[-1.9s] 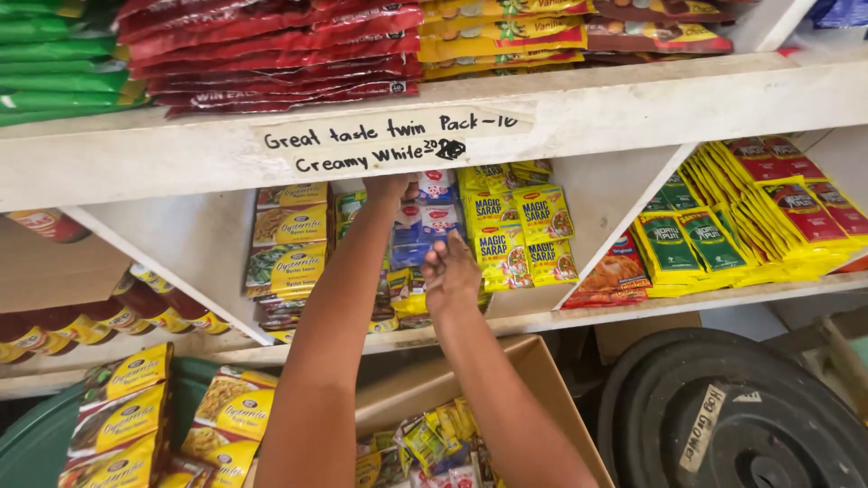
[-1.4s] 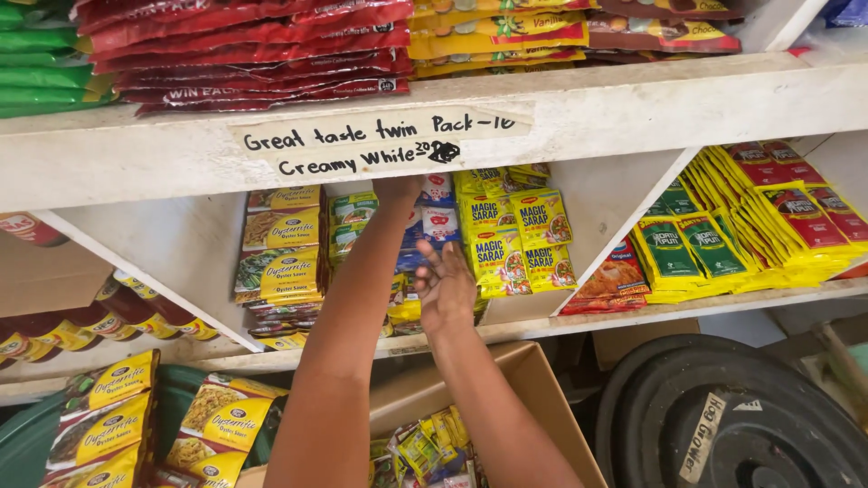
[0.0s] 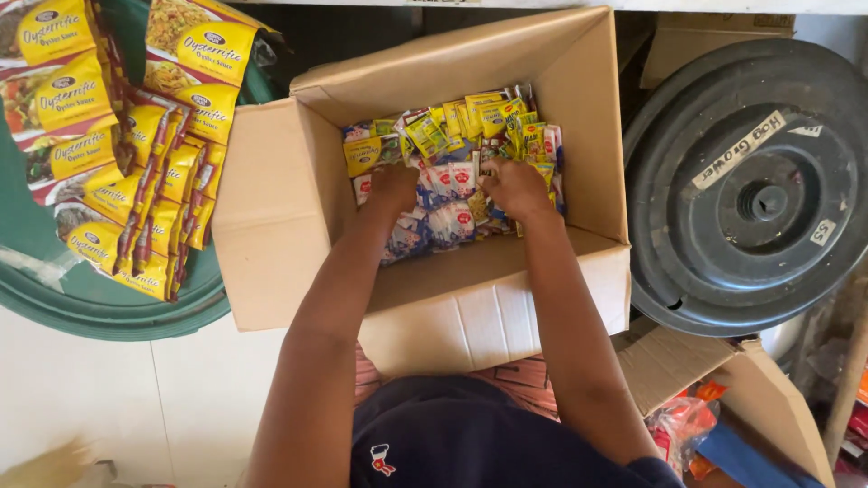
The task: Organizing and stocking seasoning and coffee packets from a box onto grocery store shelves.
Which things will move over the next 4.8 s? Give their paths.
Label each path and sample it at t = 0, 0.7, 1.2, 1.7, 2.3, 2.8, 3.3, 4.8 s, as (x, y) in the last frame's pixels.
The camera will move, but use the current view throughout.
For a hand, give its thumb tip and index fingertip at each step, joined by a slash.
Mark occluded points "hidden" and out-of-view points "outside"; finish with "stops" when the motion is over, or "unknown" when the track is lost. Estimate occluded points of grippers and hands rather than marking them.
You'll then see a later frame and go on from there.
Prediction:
white and blue seasoning sachet pair: hidden (449, 179) (455, 179) (474, 206) (541, 204) (492, 201) (506, 159) outside
left hand: (406, 194)/(411, 181) (414, 204)/(416, 181) (455, 194)/(449, 177) (462, 222)/(464, 180) (496, 191)/(503, 173) (403, 129)/(415, 120) (448, 131)/(450, 100) outside
right hand: (480, 180)/(485, 170) (479, 188)/(481, 179) (457, 192)/(463, 184) (492, 215)/(498, 199) (590, 229)/(584, 212) (564, 257)/(551, 242) (569, 219)/(562, 217) outside

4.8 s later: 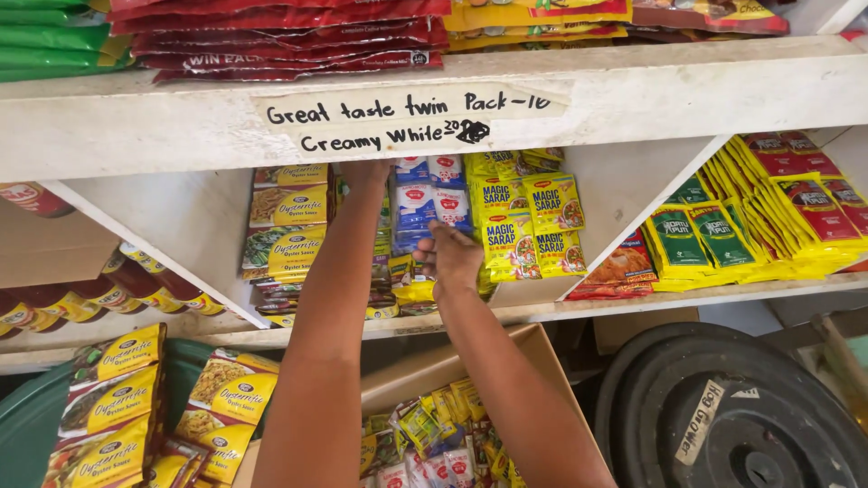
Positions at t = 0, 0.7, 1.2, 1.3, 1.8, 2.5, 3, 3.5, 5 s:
white and blue seasoning sachet pair: hidden hidden hidden hidden hidden (429, 482) outside outside (427, 358)
left hand: (395, 136)/(373, 126) (431, 185)/(398, 163) (422, 206)/(396, 182) (419, 253)/(401, 235) (417, 447)/(419, 441) outside outside outside (378, 322)/(373, 316)
right hand: (433, 225)/(430, 226) (439, 244)/(441, 232) (461, 301)/(463, 286) (477, 331)/(476, 313) (470, 469)/(466, 457) outside/(474, 479) outside/(462, 481) outside (479, 404)/(477, 406)

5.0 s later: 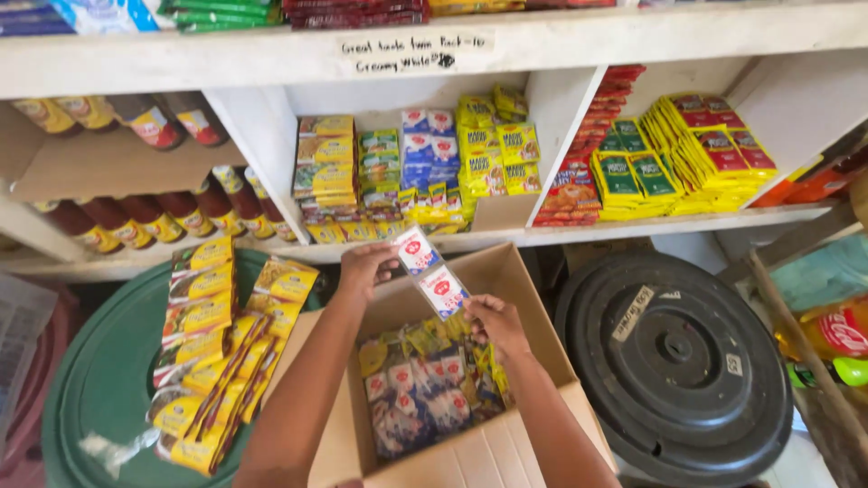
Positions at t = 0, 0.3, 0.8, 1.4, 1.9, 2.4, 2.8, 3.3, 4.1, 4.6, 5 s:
white and blue seasoning sachet pair: (430, 272) (430, 185) (438, 147) (445, 147) (443, 143) stops
white and blue seasoning sachet pair: hidden hidden hidden hidden hidden hidden hidden (432, 381) (441, 372) (425, 352) (390, 351)
left hand: (394, 248)/(390, 246) (405, 155)/(402, 155) (414, 105)/(413, 110) (428, 111)/(423, 104) (451, 136)/(445, 117) (416, 308)/(418, 305) (394, 383)/(392, 384) (402, 403)/(403, 396) (417, 394)/(418, 395) (417, 354)/(423, 350) (365, 346)/(372, 339)
right hand: (468, 303)/(466, 307) (457, 221)/(456, 220) (447, 175)/(446, 176) (451, 178)/(450, 173) (460, 248)/(452, 242) (464, 359)/(463, 348) (466, 382)/(465, 374) (462, 383)/(465, 377) (467, 381)/(465, 375) (452, 362)/(452, 348) (444, 372)/(439, 370)

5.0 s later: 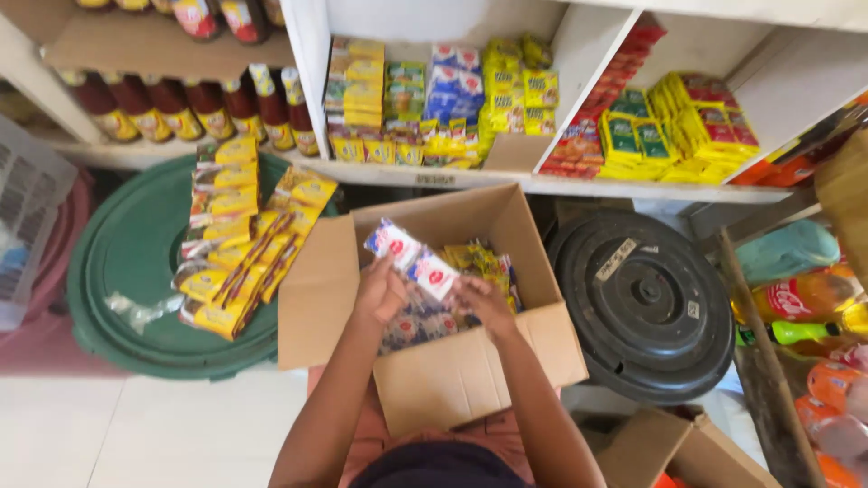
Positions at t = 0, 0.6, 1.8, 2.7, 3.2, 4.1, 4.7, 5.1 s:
white and blue seasoning sachet pair: (412, 260) (414, 280) (469, 73) (466, 50) (465, 45) hidden hidden hidden
left hand: (391, 253)/(396, 249) (383, 277)/(398, 272) (434, 73)/(432, 71) (446, 51)/(431, 31) (439, 49)/(429, 39) (448, 230)/(447, 227) (407, 295)/(402, 278) (408, 290)/(406, 279)
right hand: (459, 284)/(454, 283) (459, 272)/(463, 270) (478, 127)/(475, 130) (469, 93)/(465, 99) (468, 91)/(461, 101) (490, 237)/(492, 236) (477, 244)/(480, 241) (477, 249)/(480, 246)

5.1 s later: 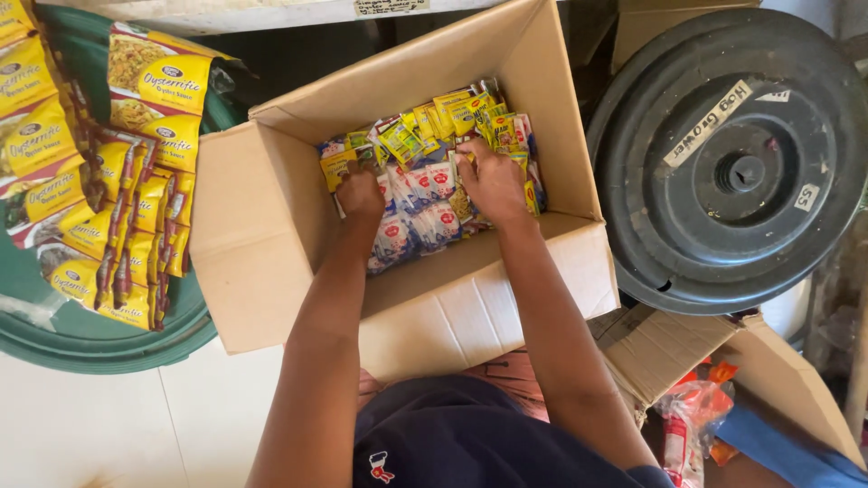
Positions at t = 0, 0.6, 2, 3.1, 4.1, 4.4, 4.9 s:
white and blue seasoning sachet pair: hidden (423, 215) outside (356, 216) outside outside outside
left hand: (372, 186)/(368, 169) (406, 217)/(400, 211) (326, 385)/(289, 326) (306, 133)/(308, 113) outside outside outside
right hand: (458, 157)/(463, 148) (458, 207)/(443, 181) (479, 304)/(480, 297) (453, 193)/(443, 195) outside outside outside

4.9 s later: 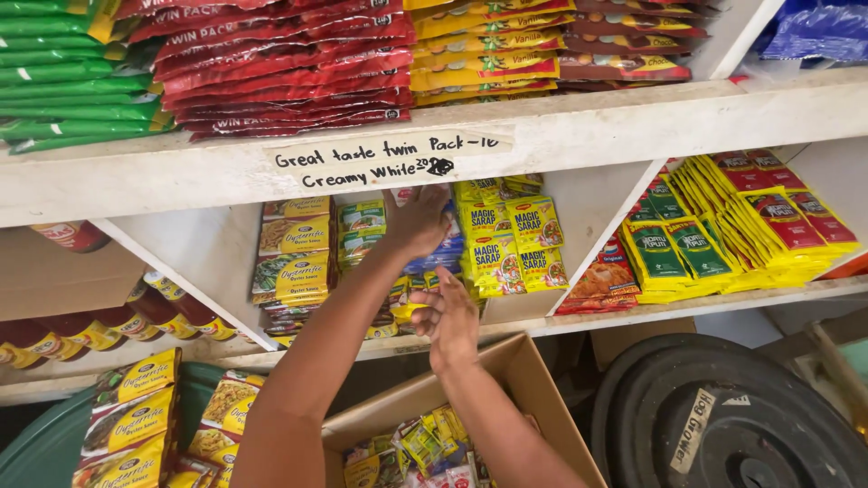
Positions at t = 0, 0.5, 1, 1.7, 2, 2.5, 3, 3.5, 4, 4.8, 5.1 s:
white and blue seasoning sachet pair: hidden hidden hidden hidden hidden hidden outside (406, 487) outside outside outside
left hand: (444, 217)/(441, 190) (449, 226)/(442, 197) (388, 233)/(383, 212) outside outside outside outside (420, 482)/(399, 483) outside outside outside
right hand: (448, 280)/(438, 268) (438, 277)/(438, 263) (476, 396)/(474, 368) outside outside outside outside outside outside outside outside

